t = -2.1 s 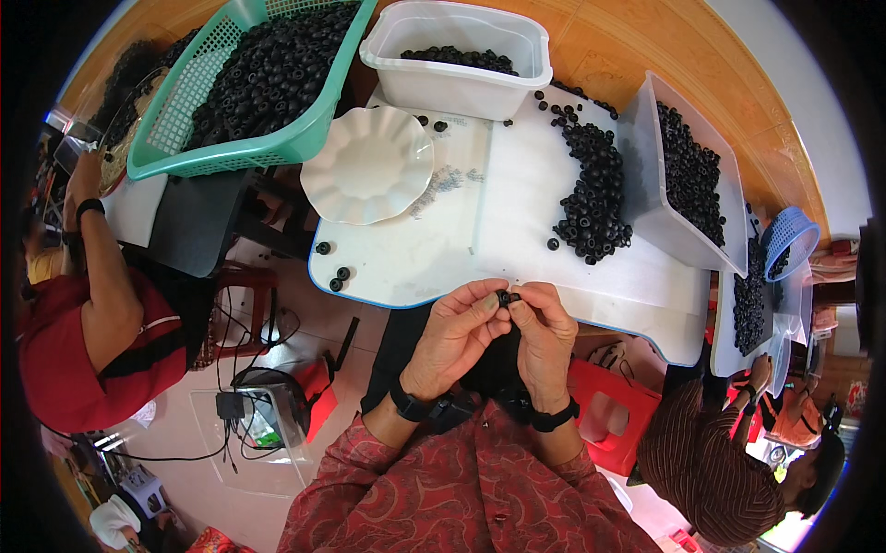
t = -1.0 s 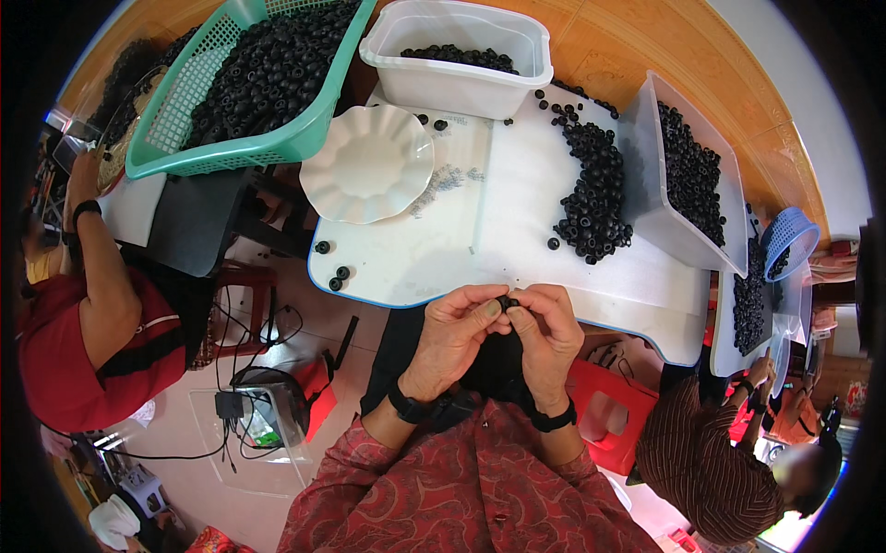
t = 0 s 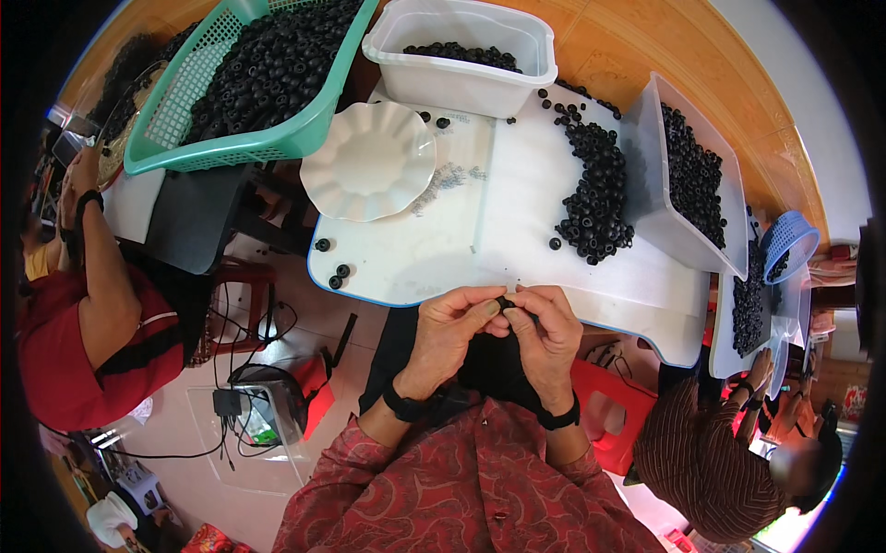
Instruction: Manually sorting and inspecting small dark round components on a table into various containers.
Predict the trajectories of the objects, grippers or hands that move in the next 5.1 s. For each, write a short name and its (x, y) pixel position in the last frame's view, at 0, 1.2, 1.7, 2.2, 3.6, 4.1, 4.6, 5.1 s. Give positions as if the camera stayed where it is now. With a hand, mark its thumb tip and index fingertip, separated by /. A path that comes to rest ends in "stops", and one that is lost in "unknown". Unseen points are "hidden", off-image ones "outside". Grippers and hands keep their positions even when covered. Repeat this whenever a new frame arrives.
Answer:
small black wheel: (501, 301) (496, 306) (493, 311) (476, 298) hidden hidden hidden hidden
left hand: (492, 303)/(500, 288) (490, 308)/(500, 292) (484, 311)/(496, 298) (457, 290)/(485, 283) (441, 214)/(437, 205) (434, 239)/(421, 217) (439, 230)/(448, 211) (459, 250)/(467, 232)
right hand: (513, 308)/(515, 296) (503, 309)/(513, 289) (462, 308)/(480, 291) (489, 311)/(489, 284) (538, 282)/(541, 273) stops

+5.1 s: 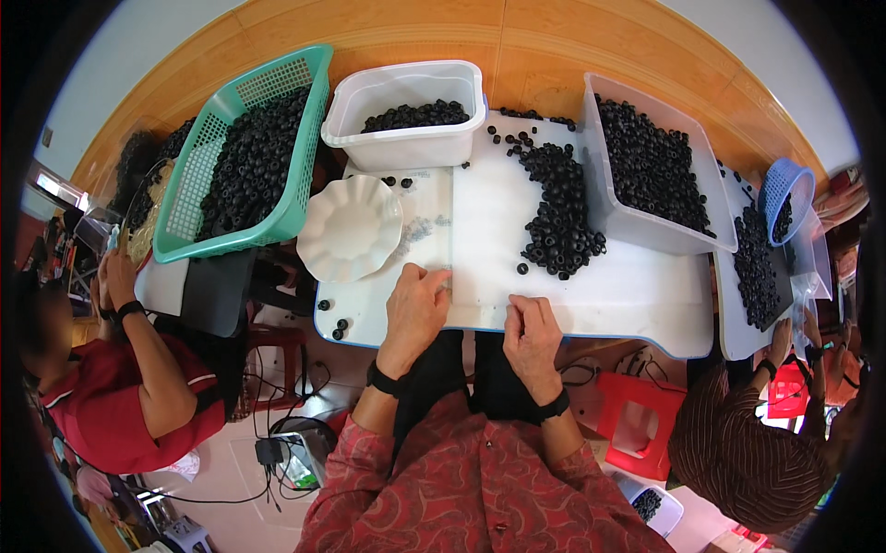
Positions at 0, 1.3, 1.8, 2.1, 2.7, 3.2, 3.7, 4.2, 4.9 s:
small black wheel: (522, 268) (522, 268) (522, 268) (522, 268) (525, 274) (509, 302) (500, 310) (495, 316) (494, 321)
tiny metal pin: hidden (480, 345) (492, 335) (511, 329) (542, 311) (528, 309) (509, 310) (504, 317) hidden
left hand: (441, 291)/(446, 274) (475, 350)/(477, 354) (440, 304)/(443, 289) (470, 314)/(468, 311) (529, 281)/(521, 265) (506, 311)/(513, 290) (496, 317)/(505, 298) (496, 327)/(500, 305) (494, 332)/(498, 311)
right hand: (518, 308)/(517, 299) (487, 352)/(486, 342) (501, 342)/(500, 336) (518, 331)/(519, 327) (545, 320)/(544, 315) (533, 319)/(533, 310) (516, 322)/(518, 312) (509, 325)/(512, 318) (507, 328)/(511, 322)

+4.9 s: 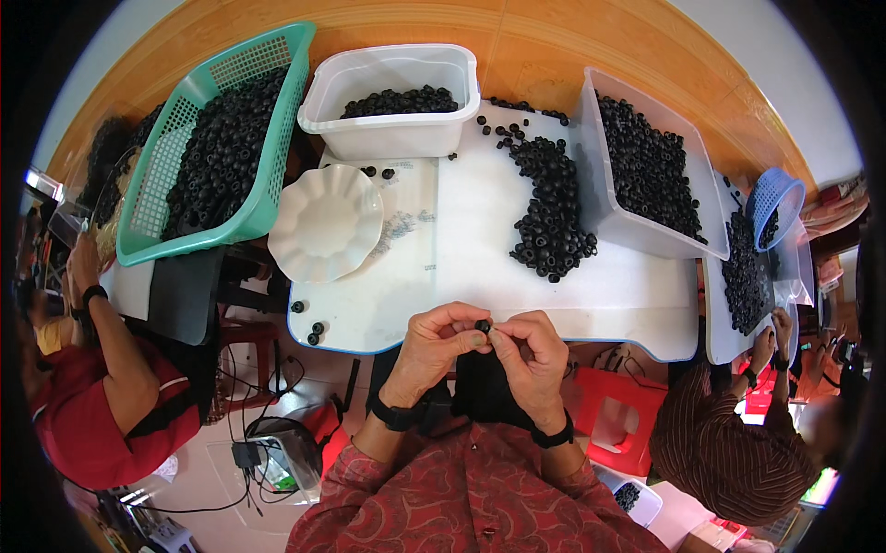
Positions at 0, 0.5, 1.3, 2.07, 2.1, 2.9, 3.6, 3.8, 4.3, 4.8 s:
small black wheel: (482, 326) (479, 342) (472, 322) (473, 320) (473, 320) (465, 318) stops
small black wheel: hidden hidden hidden (509, 263) (510, 264) (506, 288) (499, 312) (500, 314) (486, 319) (480, 322)
left hand: (481, 338)/(485, 315) (477, 351)/(484, 332) (466, 325)/(476, 309) (467, 325)/(477, 308) (467, 325)/(477, 308) (451, 319)/(466, 304) stops
right hand: (496, 334)/(500, 328) (489, 343)/(493, 341) (521, 281)/(515, 255) (516, 270)/(514, 259) (516, 272)/(515, 262) (508, 292)/(510, 286) (504, 321)/(498, 305) (504, 322)/(501, 306) (489, 329)/(487, 314) (481, 330)/(479, 315)

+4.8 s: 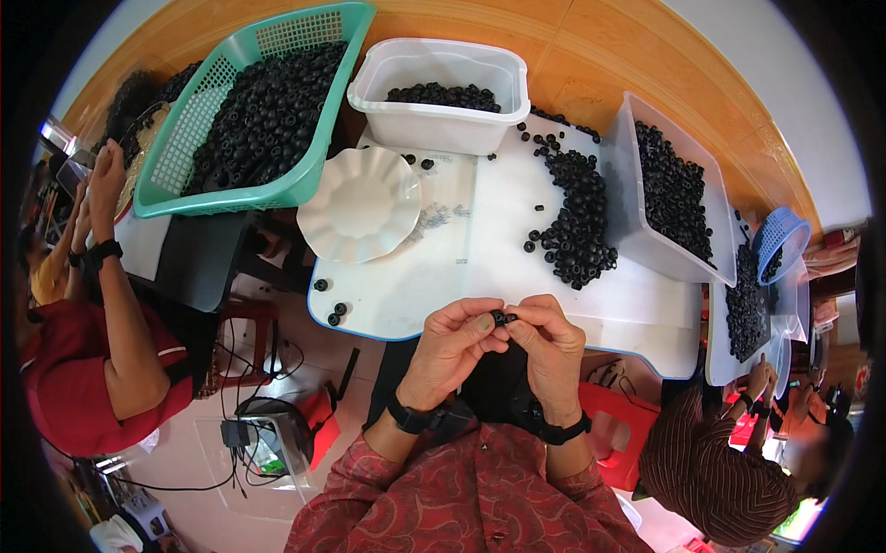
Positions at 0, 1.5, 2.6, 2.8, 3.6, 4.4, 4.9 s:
small black wheel: (497, 317) (500, 324) hidden hidden hidden (496, 335) (492, 334)
left hand: (483, 318)/(496, 301) (488, 325)/(499, 310) (491, 326)/(498, 311) (494, 328)/(497, 312) (493, 329)/(502, 317) (486, 338)/(499, 321) (484, 333)/(496, 320)
right hand: (511, 326)/(511, 311) (510, 330)/(514, 318) (503, 334)/(507, 322) (499, 335)/(502, 325) (509, 337)/(511, 315) (465, 340)/(491, 310) (463, 334)/(486, 309)

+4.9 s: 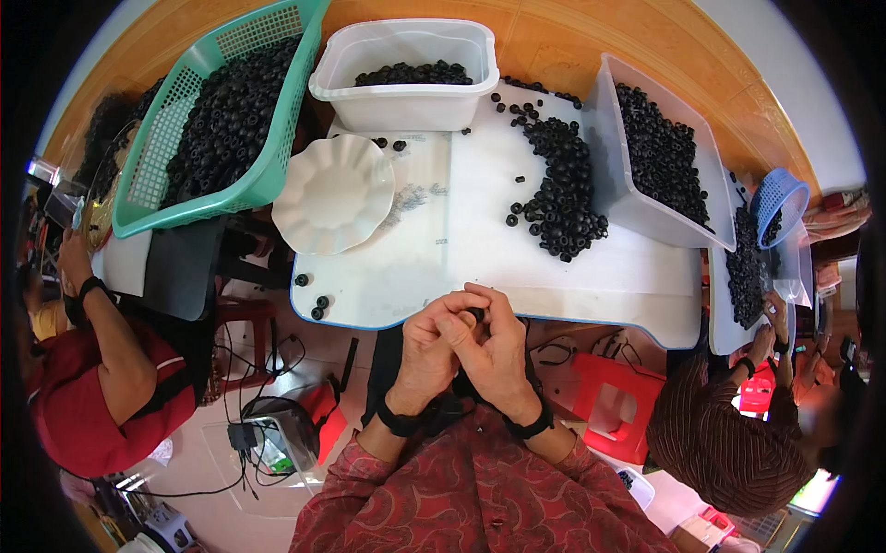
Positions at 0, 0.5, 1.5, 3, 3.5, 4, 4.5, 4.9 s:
left hand: (467, 315)/(479, 301) (453, 308)/(472, 294) (442, 316)/(462, 300) (460, 312)/(467, 306) (454, 320)/(463, 314) (453, 318)/(478, 303) (452, 315)/(480, 297) (453, 315)/(475, 294)
right hand: (445, 318)/(469, 290) (435, 319)/(471, 277) (452, 330)/(468, 284) (473, 325)/(484, 307) (469, 334)/(477, 315) (470, 333)/(478, 313) (469, 331)/(475, 313) (468, 332)/(471, 312)

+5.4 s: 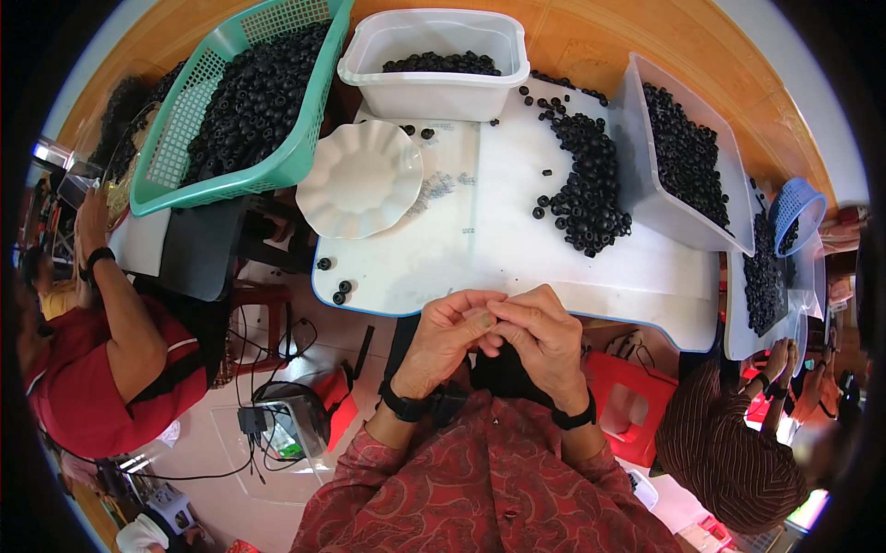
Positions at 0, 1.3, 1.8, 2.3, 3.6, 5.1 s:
left hand: (488, 313)/(500, 301) (502, 327)/(500, 303) (495, 330)/(498, 309) (491, 327)/(500, 303) (483, 313)/(499, 299) (476, 307)/(494, 298)
right hand: (498, 327)/(496, 305) (518, 321)/(518, 309) (514, 324)/(516, 312) (512, 334)/(517, 321) (508, 327)/(511, 315) (506, 326)/(508, 316)

